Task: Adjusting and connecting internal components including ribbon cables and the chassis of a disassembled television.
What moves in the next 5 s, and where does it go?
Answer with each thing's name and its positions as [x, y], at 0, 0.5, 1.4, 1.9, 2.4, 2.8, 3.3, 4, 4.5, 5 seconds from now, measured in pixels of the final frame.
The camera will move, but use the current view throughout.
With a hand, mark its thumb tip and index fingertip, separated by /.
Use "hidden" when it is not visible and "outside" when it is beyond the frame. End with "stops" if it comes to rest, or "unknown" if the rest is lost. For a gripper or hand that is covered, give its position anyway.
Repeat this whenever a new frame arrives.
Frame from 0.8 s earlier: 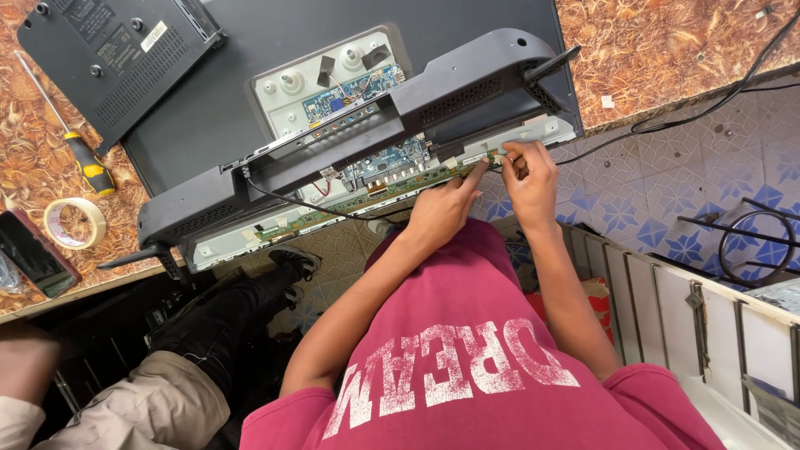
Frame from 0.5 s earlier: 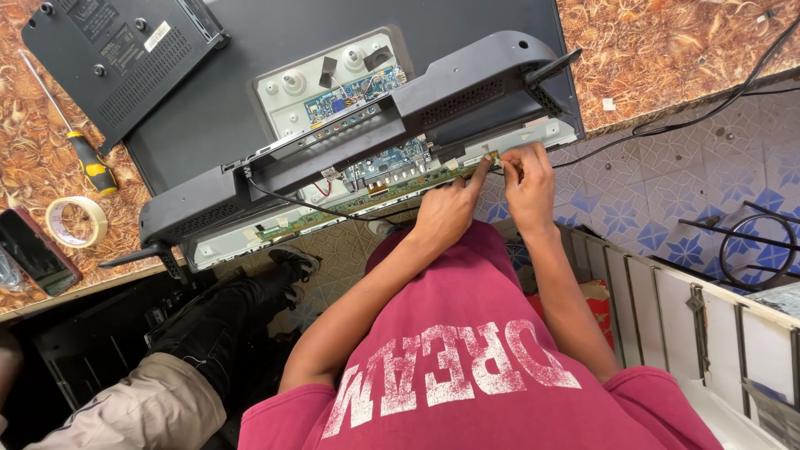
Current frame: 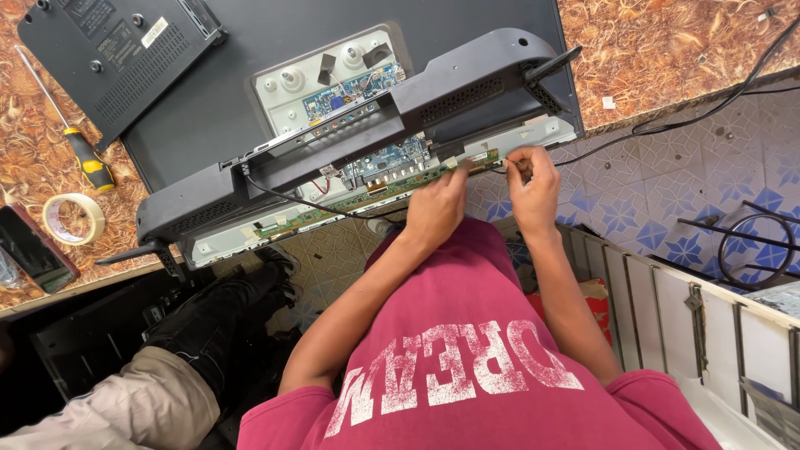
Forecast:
left hand: [465, 182]/[470, 164] [456, 177]/[452, 160] [456, 173]/[452, 162] [458, 171]/[452, 161] [458, 169]/[451, 162] [457, 171]/[452, 160] [453, 173]/[460, 160] [448, 172]/[450, 159] [452, 164]/[453, 154] [453, 168]/[453, 164]

